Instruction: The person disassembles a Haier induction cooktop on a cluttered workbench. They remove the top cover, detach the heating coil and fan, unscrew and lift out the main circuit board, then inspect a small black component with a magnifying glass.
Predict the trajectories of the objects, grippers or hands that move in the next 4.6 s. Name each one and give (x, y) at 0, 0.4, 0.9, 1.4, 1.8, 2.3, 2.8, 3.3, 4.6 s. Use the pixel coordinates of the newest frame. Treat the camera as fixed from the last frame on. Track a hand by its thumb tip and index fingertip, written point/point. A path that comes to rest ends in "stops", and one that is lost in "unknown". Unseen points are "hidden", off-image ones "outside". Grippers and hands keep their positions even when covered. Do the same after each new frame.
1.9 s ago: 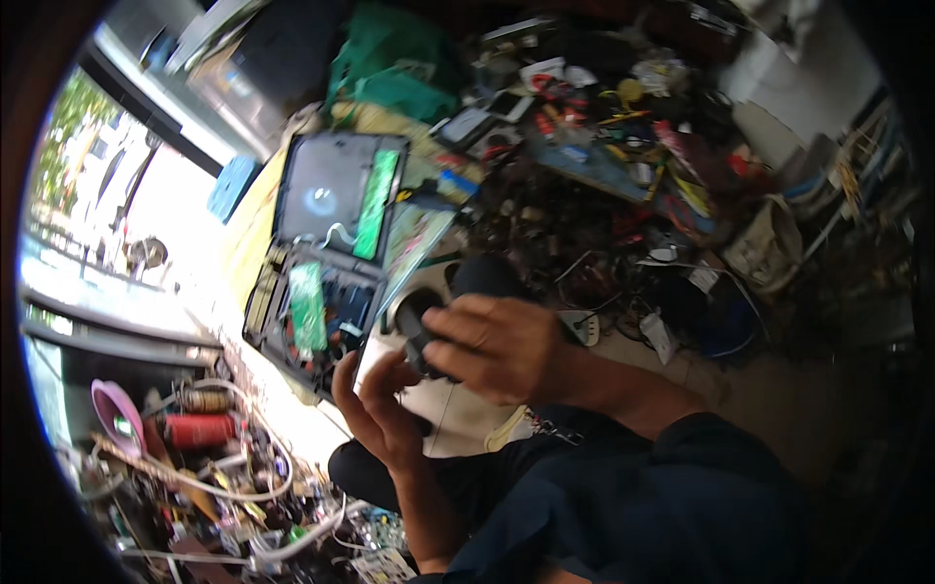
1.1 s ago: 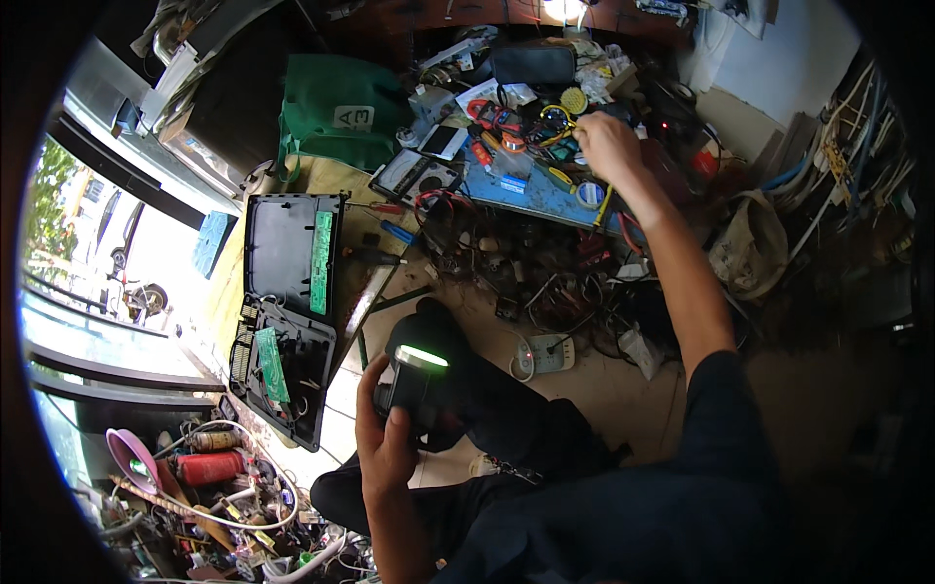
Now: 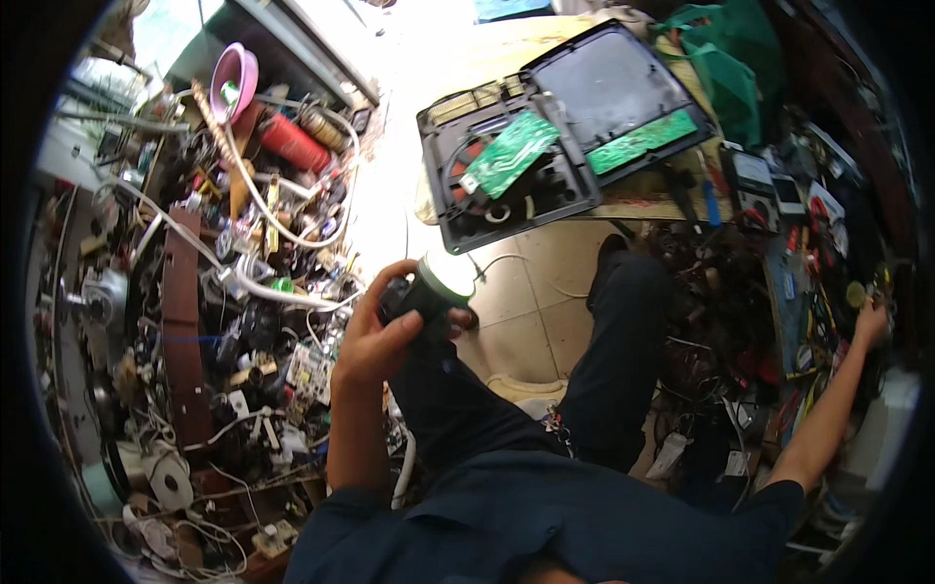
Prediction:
black headlamp with blue strap: (428, 293) (383, 206) (429, 170) (431, 166) (427, 167) (429, 166) (430, 168) stops
gold-rimmed magnifying glass: (882, 280) (856, 205) (516, 174) (493, 181) (487, 178) stops
left hand: (418, 310)/(424, 256) (386, 217)/(381, 185) (429, 170)/(429, 157) (437, 169)/(431, 148) (435, 172)/(423, 142) (435, 175)/(423, 140) (438, 178)/(425, 142) stops
right hand: (887, 296)/(893, 300) (829, 227)/(830, 220) (531, 200)/(531, 177) (514, 204)/(513, 181) stops

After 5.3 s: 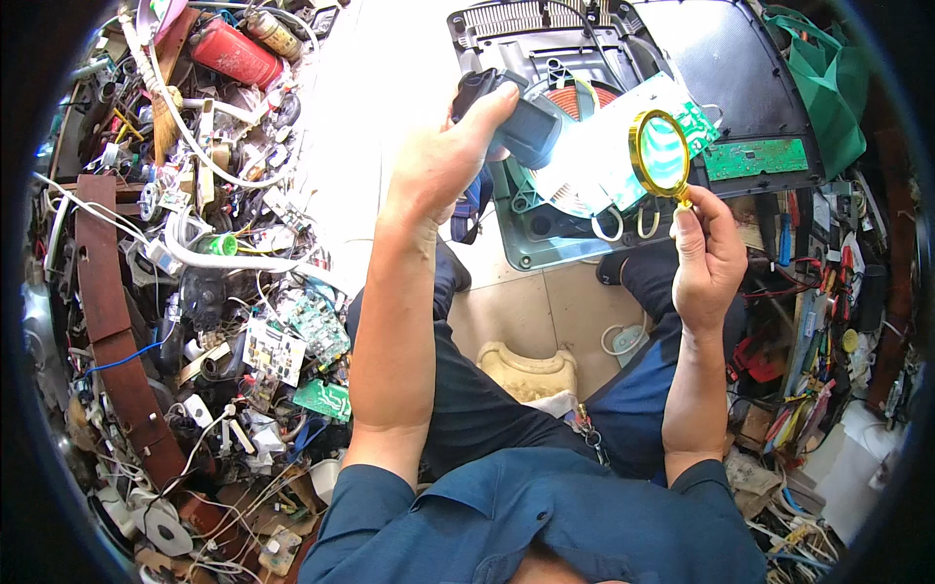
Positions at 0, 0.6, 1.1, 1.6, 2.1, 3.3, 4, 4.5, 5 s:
black headlamp with blue strap: (508, 120) (557, 109) (576, 107) (574, 137) (581, 138) (587, 146) (584, 136) (595, 140) (604, 138)
gold-rimmed magnifying glass: (659, 153) (692, 145) (692, 164) (694, 173) (696, 180) (668, 229) (664, 216) (666, 229) (662, 227)
green main circuit board with heatsink: (625, 149) (635, 141) (658, 145) (663, 152) (674, 152) (693, 151) (692, 144) (692, 148) (691, 154)
left hand: (507, 93)/(512, 108) (541, 68)/(553, 109) (547, 57)/(575, 94) (553, 93)/(577, 115) (582, 159)/(582, 119) (595, 163)/(561, 82) (588, 164)/(554, 73) (598, 165)/(560, 51) (603, 162)/(573, 49)
right hand: (681, 211)/(682, 184) (691, 207)/(685, 187) (692, 223)/(687, 203) (691, 232)/(687, 213) (696, 234)/(692, 215) (688, 287)/(719, 258) (699, 274)/(728, 243) (699, 284)/(727, 251) (696, 287)/(726, 248)

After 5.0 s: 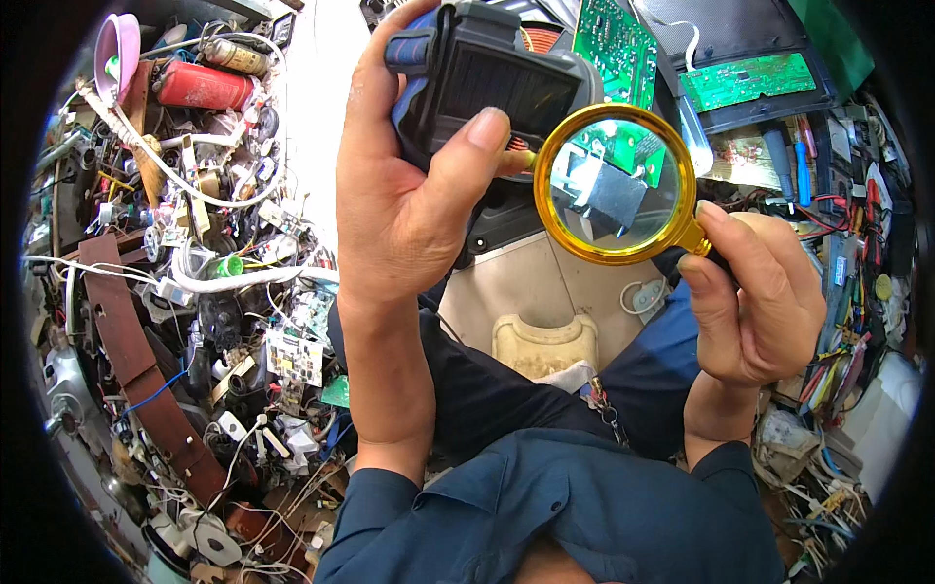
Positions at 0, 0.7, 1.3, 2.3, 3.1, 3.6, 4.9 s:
black headlamp with blue strap: (494, 88) (498, 94) (508, 102) (510, 98) (507, 94) (515, 93) (450, 88)
gold-rimmed magnifying glass: (614, 184) (619, 185) (623, 182) (617, 180) (617, 177) (616, 171) (569, 144)
green main circuit board with heatsink: (614, 76) (617, 83) (621, 90) (630, 90) (631, 87) (633, 84) (585, 71)
left hand: (495, 118)/outside (501, 124)/outside (515, 156)/outside (516, 156)/outside (500, 140)/outside (522, 152)/outside (453, 106)/(401, 30)
right hand: (674, 258)/(707, 203) (682, 266)/(711, 207) (686, 270)/(713, 212) (687, 268)/(711, 209) (685, 262)/(710, 206) (681, 259)/(711, 201) (649, 185)/(656, 144)

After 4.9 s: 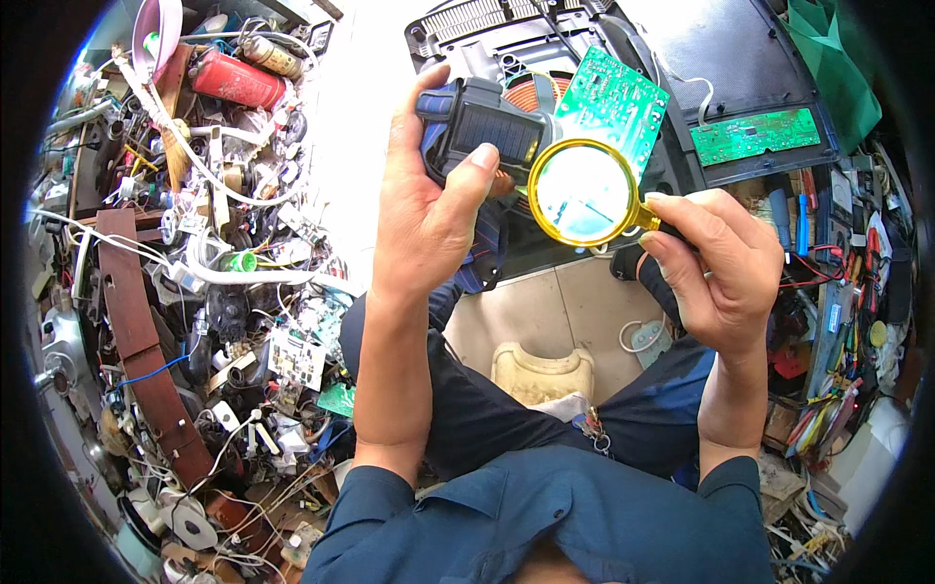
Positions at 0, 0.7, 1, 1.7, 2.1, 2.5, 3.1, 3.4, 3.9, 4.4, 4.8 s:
black headlamp with blue strap: (484, 131) (479, 125) (467, 123) (463, 125) (468, 128) (473, 129) (472, 141) (474, 141) (469, 146) (471, 157) (476, 157)
gold-rimmed magnifying glass: (583, 193) (560, 172) (546, 173) (546, 175) (554, 175) (560, 177) (569, 183) (586, 190) (561, 220) stops
green main circuit board with heatsink: (603, 128) (592, 119) (584, 118) (580, 121) (584, 122) (583, 122) (576, 130) (582, 127) (580, 139) stops
left hand: (485, 148)/(444, 70) (483, 142)/(449, 84) (473, 140)/(440, 78) (472, 143)/(443, 76) (477, 144)/(449, 79) (479, 146)/(454, 78) (487, 157)/(457, 86) (479, 161)/(459, 110) (470, 169)/(453, 105) (476, 180)/(465, 115) (479, 184)/(467, 115)
right hand: (650, 233)/(658, 198) (644, 209)/(637, 163) (625, 212)/(620, 168) (630, 210)/(617, 165) (635, 211)/(626, 166) (640, 213)/(633, 168) (644, 221)/(640, 180) (646, 238)/(654, 203) (604, 279)/(622, 253) (593, 276)/(612, 256) (596, 277)/(617, 255)

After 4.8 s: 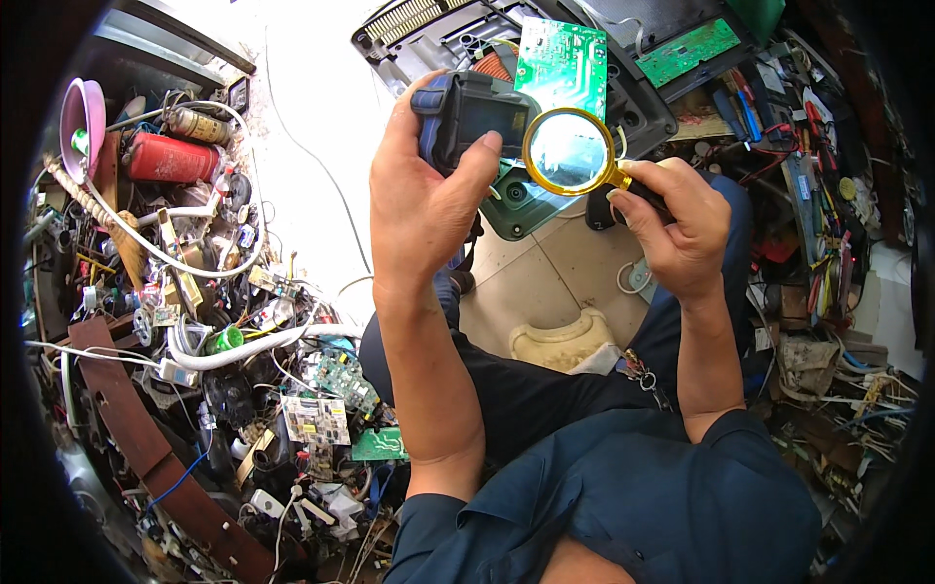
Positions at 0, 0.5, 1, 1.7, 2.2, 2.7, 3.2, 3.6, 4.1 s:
black headlamp with blue strap: (476, 120) (479, 119) (471, 121) (457, 123) (460, 127) (440, 129) (439, 129) (482, 126) (497, 125)
gold-rimmed magnifying glass: (568, 152) (571, 152) (571, 154) (571, 152) (569, 153) (550, 149) (555, 151) (586, 154) (598, 155)
left hand: (490, 140)/(454, 88) (496, 137)/(457, 87) (490, 140)/(453, 88) (473, 140)/(435, 90) (477, 145)/(437, 89) (453, 144)/(415, 90) (452, 142)/(413, 89) (497, 147)/(460, 86) (515, 147)/(477, 81)
right hand: (614, 197)/(627, 168) (617, 194)/(631, 165) (616, 195)/(630, 166) (618, 193)/(631, 163) (617, 195)/(631, 164) (604, 191)/(616, 154) (607, 192)/(618, 158) (633, 195)/(643, 167) (643, 197)/(655, 167)

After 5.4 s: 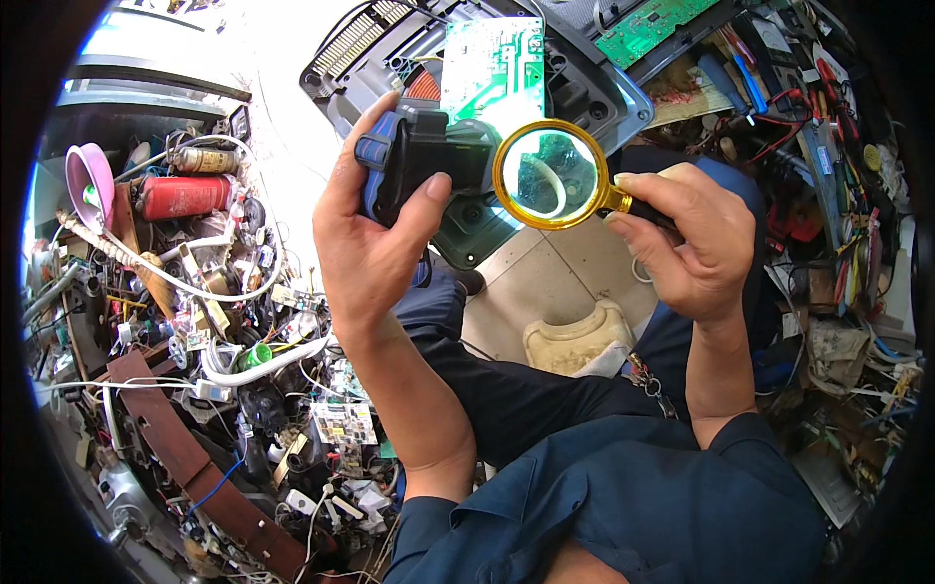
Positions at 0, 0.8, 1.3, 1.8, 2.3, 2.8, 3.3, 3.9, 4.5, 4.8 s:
black headlamp with blue strap: (427, 159) (417, 152) (405, 151) (403, 149) (402, 147) (406, 146) (409, 142) (410, 143) (414, 137) (413, 133)
gold-rimmed magnifying glass: (549, 175) (540, 169) (526, 165) (525, 166) (520, 162) (530, 171) (527, 163) (526, 162) (525, 150) (526, 147)
left hand: (445, 176)/(393, 100) (435, 169)/(384, 100) (421, 165)/(371, 100) unknown
right hand: (616, 216)/(627, 180) (608, 208)/(619, 173) (596, 204)/(606, 165) (595, 203)/(603, 165) (597, 193)/(602, 154) (600, 195)/(595, 154) (604, 191)/(599, 146) (602, 192)/(601, 144) (603, 182)/(605, 139) (603, 179)/(606, 136)

